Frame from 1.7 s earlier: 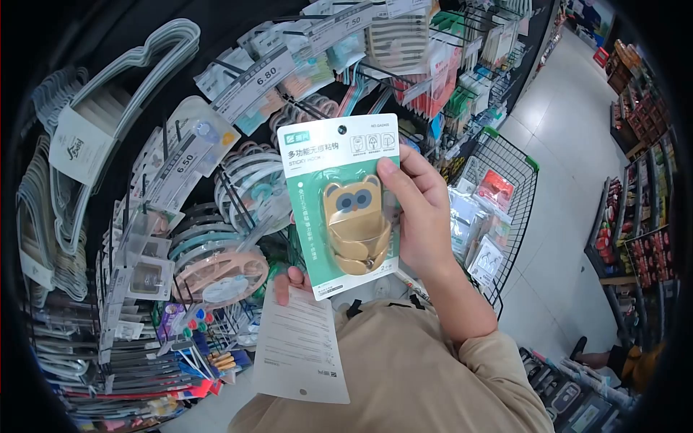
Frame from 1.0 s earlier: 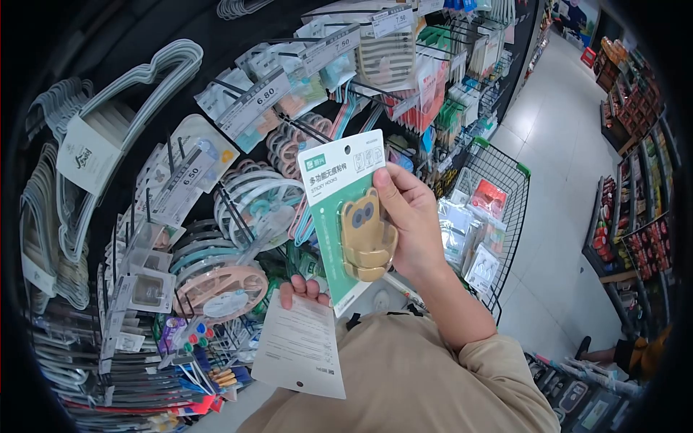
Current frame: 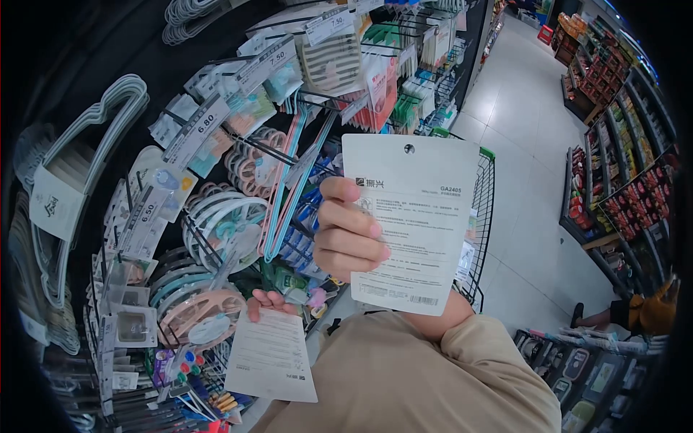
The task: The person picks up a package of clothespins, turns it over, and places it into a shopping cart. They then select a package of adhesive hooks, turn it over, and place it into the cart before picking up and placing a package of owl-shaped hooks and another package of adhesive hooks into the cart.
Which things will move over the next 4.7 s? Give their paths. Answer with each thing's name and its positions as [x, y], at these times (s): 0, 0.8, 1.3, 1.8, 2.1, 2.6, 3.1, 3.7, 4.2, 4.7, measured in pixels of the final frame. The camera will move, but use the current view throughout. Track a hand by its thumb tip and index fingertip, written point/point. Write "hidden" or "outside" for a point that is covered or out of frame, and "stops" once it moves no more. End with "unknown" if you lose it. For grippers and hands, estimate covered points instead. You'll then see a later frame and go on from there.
green card package with tan owl-shaped hook: [409, 224] [401, 223] [398, 223] [395, 224] [396, 226] [393, 228] [389, 228] [386, 230] [391, 228] [395, 227]
green card package with tan owl-shaped hook: [271, 353] [266, 351] [267, 350] [269, 349] [270, 348] [268, 352] [267, 353] [275, 341] [288, 325] [288, 323]

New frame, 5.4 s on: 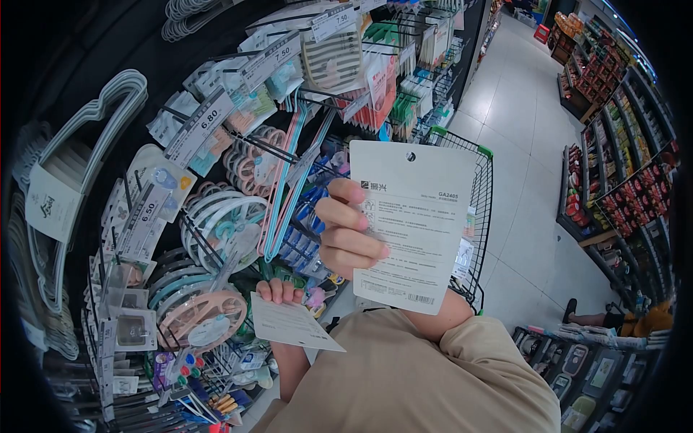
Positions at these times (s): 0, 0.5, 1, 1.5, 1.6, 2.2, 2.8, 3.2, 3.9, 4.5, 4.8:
green card package with tan owl-shaped hook: [409, 226] [413, 230] [410, 233] [404, 230] [403, 229] [400, 228] [402, 229] [353, 253] [297, 259] stops
green card package with tan owl-shaped hook: [291, 324] [292, 326] [292, 327] [290, 309] [287, 308] [281, 307] [275, 302] [263, 273] [265, 252] [269, 260] [270, 262]
left hand: [261, 294]/[267, 299] [261, 297]/[267, 301] [262, 297]/[268, 303] [259, 295]/[266, 296] [258, 293]/[266, 293] [259, 293]/[265, 293] [260, 290]/[264, 291] [255, 290]/[256, 270] [268, 289]/[267, 271] [279, 306]/[251, 273] [286, 300]/[273, 268]
right hand: [384, 176]/[364, 199] [378, 181]/[369, 205] [375, 184]/[367, 209] [374, 185]/[362, 207] [373, 184]/[362, 205] [370, 185]/[358, 200] [368, 188]/[364, 204] [334, 195]/[327, 214] [308, 219]/[307, 231] [305, 229]/[307, 237] [308, 225]/[310, 234]

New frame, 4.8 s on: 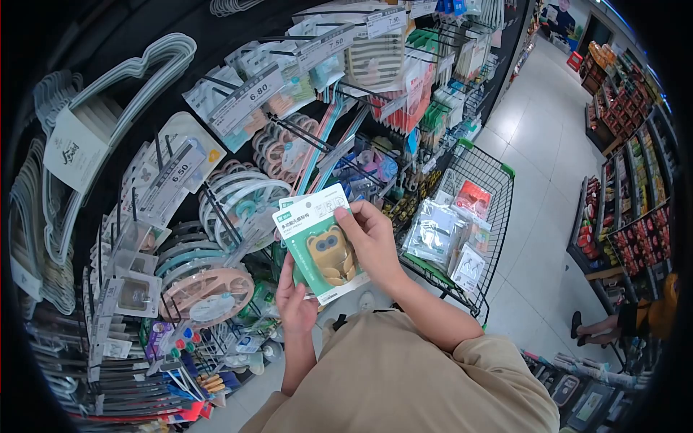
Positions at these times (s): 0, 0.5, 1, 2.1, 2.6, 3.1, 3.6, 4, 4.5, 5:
green card package with tan owl-shaped hook: [323, 246] [320, 247] [339, 270] [447, 241] [429, 240] [419, 247] [411, 239] stops
left hand: [303, 284]/[294, 250] [302, 274]/[304, 258] [309, 273]/[311, 265] [358, 262]/[360, 260] [330, 362]/[325, 358] [341, 360]/[335, 355] [335, 358]/[329, 352] [331, 336]/[330, 331] [305, 312]/[306, 302] [142, 345]/[136, 339]
right hand: [339, 212]/[339, 220] [346, 218]/[345, 210] [385, 262]/[378, 235] [450, 249]/[455, 247] [434, 248]/[437, 247] [426, 256]/[432, 254] [434, 265]/[435, 264] [430, 263]/[428, 267] [420, 262]/[419, 259] [413, 261]/[410, 257]

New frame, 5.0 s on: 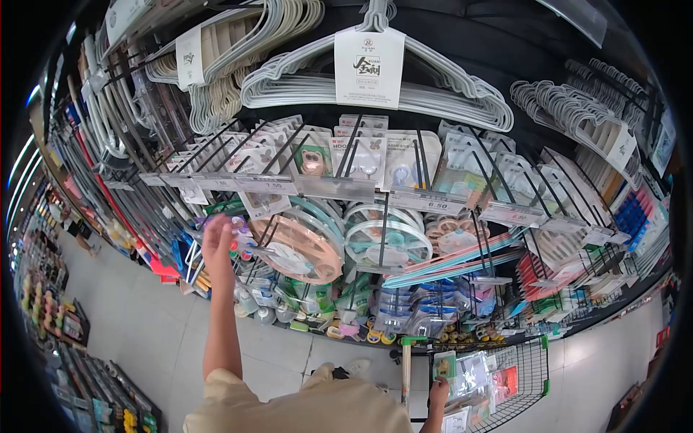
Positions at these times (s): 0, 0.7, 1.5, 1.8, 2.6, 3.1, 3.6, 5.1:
white packages of clear adhesive hooks: [263, 198] [262, 195] [252, 211] [245, 217] [264, 272] [386, 340] [417, 364] [464, 383]
left hand: [229, 227]/[227, 217] [236, 177]/[237, 169] [226, 185]/[235, 178] [219, 192]/[229, 186] [240, 248]/[248, 242] [380, 327]/[384, 325] [416, 351]/[419, 348] [442, 343]/[445, 338]
right hand: [436, 383]/[437, 378] [437, 383]/[437, 379] [436, 382]/[436, 379] [436, 382]/[436, 379] [437, 373]/[439, 370] [427, 359]/[426, 347] [430, 370]/[430, 365] [473, 398]/[471, 395]

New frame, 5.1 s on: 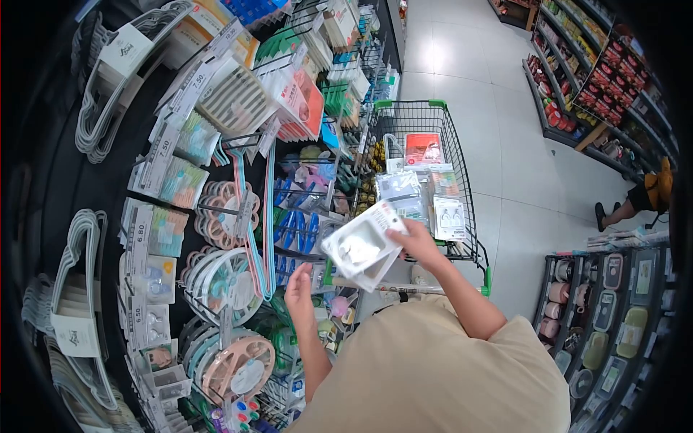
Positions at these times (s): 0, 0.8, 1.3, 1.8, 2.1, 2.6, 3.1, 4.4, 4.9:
white packages of clear adhesive hooks: [365, 245] [432, 206] [424, 215] [424, 218] [417, 221] stops
left hand: [304, 274]/[305, 265] [320, 309]/[321, 302] [319, 316]/[320, 310] [322, 307]/[323, 299] [308, 314]/[306, 303] [259, 363]/[256, 348] [271, 355]/[272, 342] [358, 332]/[358, 326] [359, 337]/[358, 332]
right hand: [390, 232]/[388, 232] [430, 219]/[437, 212] [427, 228]/[430, 220] [432, 239]/[435, 236] [421, 238]/[424, 237] [397, 242]/[399, 241] [389, 247]/[391, 247] stops

